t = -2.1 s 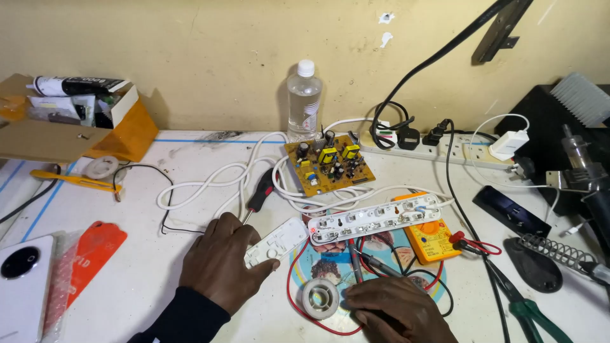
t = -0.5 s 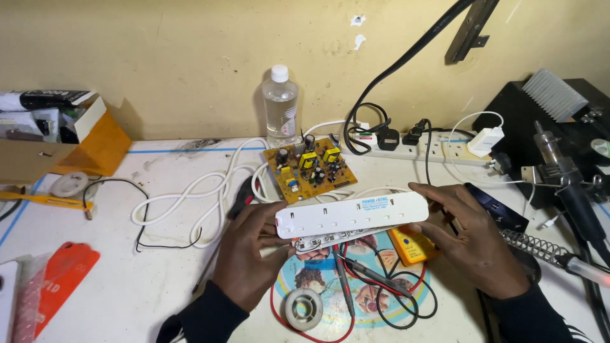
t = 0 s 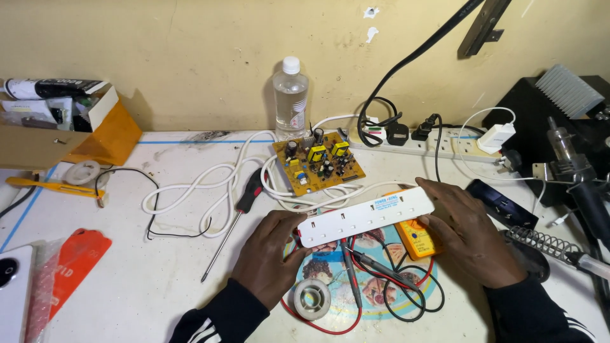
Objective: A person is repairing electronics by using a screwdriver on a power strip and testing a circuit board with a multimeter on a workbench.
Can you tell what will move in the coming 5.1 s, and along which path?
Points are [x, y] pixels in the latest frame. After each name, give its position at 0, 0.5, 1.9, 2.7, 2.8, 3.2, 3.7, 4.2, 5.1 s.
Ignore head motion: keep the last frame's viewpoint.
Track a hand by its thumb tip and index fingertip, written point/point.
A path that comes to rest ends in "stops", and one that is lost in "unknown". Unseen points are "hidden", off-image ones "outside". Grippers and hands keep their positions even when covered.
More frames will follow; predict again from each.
white power strip front cover: [366, 216] [367, 215] [384, 254] [365, 245] [365, 245] [349, 236] [363, 247] [357, 243] [275, 215]
white power strip base with cord: hidden hidden [385, 263] [364, 235] [364, 235] [349, 226] [360, 239] [355, 234] [281, 211]
left hand: [306, 251]/[306, 215] [306, 246]/[307, 210] [370, 276]/[361, 242] [327, 263]/[326, 239] [337, 261]/[324, 237] [323, 244]/[307, 220] [330, 276]/[327, 222] [338, 264]/[324, 226] [306, 197]/[303, 207]
right hand: [427, 218]/[419, 180] [425, 220]/[422, 181] [385, 244]/[401, 222] [408, 238]/[401, 216] [409, 238]/[397, 220] [391, 250]/[396, 221] [403, 240]/[393, 211] [402, 240]/[395, 212] [317, 269]/[327, 257]

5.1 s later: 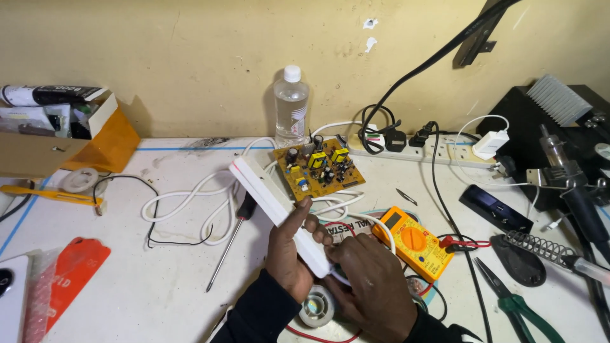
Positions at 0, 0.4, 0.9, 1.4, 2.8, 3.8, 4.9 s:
white power strip front cover: [278, 219] [274, 209] [287, 213] [294, 213] stops
white power strip base with cord: [285, 215] [281, 206] [295, 212] [302, 212] stops
yellow multimeter: [413, 243] [406, 235] [427, 274] stops
black rectangular plastic tray: [496, 210] [496, 210] [496, 210] [496, 210] [431, 197] [401, 201] [420, 191]
left hand: [309, 201]/[306, 212] [306, 215]/[299, 227] [314, 220]/[318, 202] [321, 220]/[327, 203] [323, 221]/[328, 205] stops
right hand: [321, 272]/[331, 260] [390, 250]/[393, 213] [409, 235]/[413, 246] [452, 208]/[450, 210] [448, 223]/[431, 183] [413, 211]/[406, 196] [430, 193]/[440, 183]

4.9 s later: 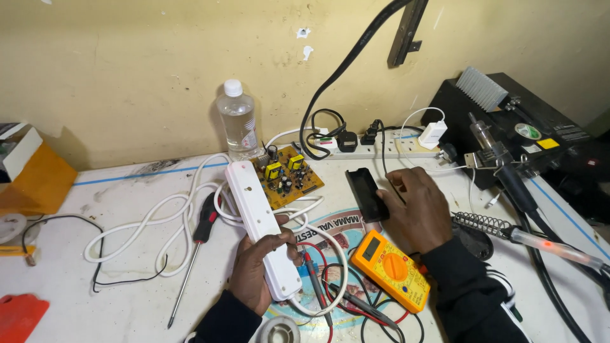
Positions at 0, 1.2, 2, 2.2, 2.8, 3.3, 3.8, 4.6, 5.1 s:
white power strip front cover: [255, 232] [273, 236] [274, 239] [275, 239] [270, 240] [278, 218] [269, 210] [267, 239] [266, 239]
white power strip base with cord: [264, 231] [282, 234] [285, 237] [285, 236] [279, 237] [287, 215] [278, 208] [277, 236] [275, 236]
black and red screwdriver: [198, 244] [198, 244] [198, 244] [198, 244] [198, 244] [201, 262] [177, 250] [348, 181] [332, 196]
left hand: [286, 236]/[285, 218] [294, 228]/[298, 214] [302, 240]/[298, 212] [302, 239]/[297, 219] [291, 232]/[292, 209] [284, 248]/[278, 220] [271, 249]/[271, 220] [295, 234]/[280, 204] [292, 232]/[280, 204]
right hand: [383, 191]/[391, 181] [368, 229]/[360, 230] [295, 217]/[290, 219] [296, 221]/[290, 218] [344, 194]/[341, 192] [236, 267]/[210, 257] [175, 261]/[165, 247] [344, 192]/[356, 174] [322, 201]/[340, 192]

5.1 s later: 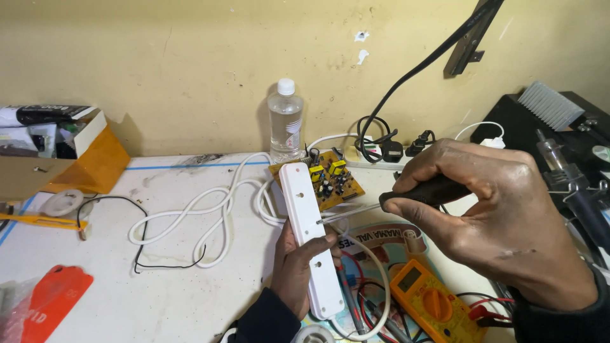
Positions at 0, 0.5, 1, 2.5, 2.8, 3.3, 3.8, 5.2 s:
black and red screwdriver: [386, 201] [376, 206] [390, 213] [390, 218] [393, 220] [405, 228] [399, 224] [408, 245]
right hand: [380, 204]/[401, 196] [390, 177]/[408, 184] [415, 200]/[392, 180] [406, 161]/[411, 196] [404, 165]/[417, 200] [412, 191]/[390, 182] [402, 164]/[403, 195] [396, 190]/[389, 182]

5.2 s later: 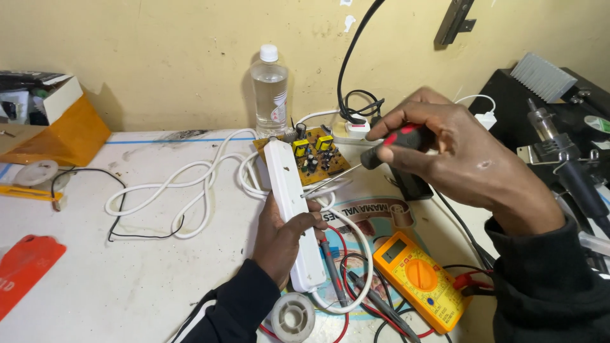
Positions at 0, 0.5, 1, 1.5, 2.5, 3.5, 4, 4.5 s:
white power strip front cover: [286, 217] [294, 217] [287, 219] [298, 226] [313, 236] [292, 237] [305, 239] [303, 239]
white power strip base with cord: [295, 215] [304, 215] [296, 218] [308, 225] [324, 235] [302, 235] [314, 238] [314, 238]
black and red screwdriver: [367, 160] [398, 160] [373, 207] [347, 252] [347, 252] [378, 150] [425, 108] [399, 116]
left hand: [318, 218]/[303, 188] [324, 221]/[312, 184] [316, 210]/[306, 190] [328, 212]/[316, 190] [345, 222]/[334, 190] [305, 201]/[305, 182] [328, 208]/[313, 176] [329, 209]/[318, 177]
right hand: [378, 149]/[372, 144] [395, 133]/[394, 143] [374, 182]/[377, 192] [393, 210]/[385, 217] [329, 156]/[328, 156] [398, 177]/[380, 159] [413, 120]/[433, 110] [399, 126]/[420, 114]

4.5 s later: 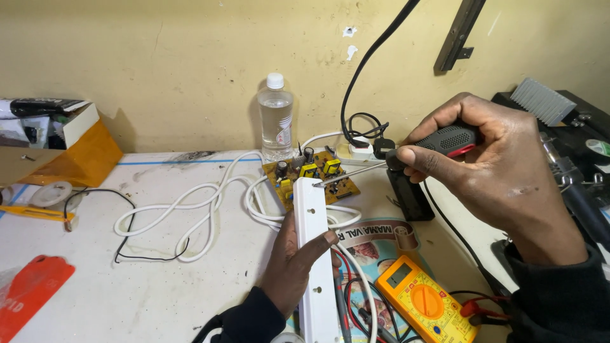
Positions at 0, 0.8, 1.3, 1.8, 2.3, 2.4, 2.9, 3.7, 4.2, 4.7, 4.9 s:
white power strip front cover: [307, 262] [319, 265] [316, 267] [316, 269] [315, 267] [314, 266] [312, 264] [299, 268] [297, 264] [301, 265] [302, 267]
white power strip base with cord: [317, 261] [330, 264] [326, 266] [326, 269] [326, 266] [325, 265] [322, 263] [310, 267] [307, 263] [312, 264] [313, 266]
black and red screwdriver: [395, 160] [414, 133] [354, 136] [352, 144] [360, 146] [360, 147] [348, 145] [424, 154] [375, 155] [331, 151] [334, 154]
left hand: [333, 233]/[321, 200] [352, 245]/[341, 211] [349, 242]/[344, 220] [344, 242]/[328, 200] [342, 239]/[328, 199] [343, 240]/[332, 199] [338, 237]/[325, 199] [318, 237]/[313, 210] [314, 218]/[312, 209] [325, 225]/[318, 212] [328, 228]/[313, 203]
right hand: [399, 154]/[419, 143] [388, 130]/[407, 102] [343, 150]/[345, 159] [331, 164]/[343, 170] [328, 167]/[350, 174] [330, 169]/[325, 164] [329, 172]/[323, 172] [399, 149]/[411, 106] [401, 123]/[422, 92] [373, 124]/[401, 104] [397, 137]/[383, 97]

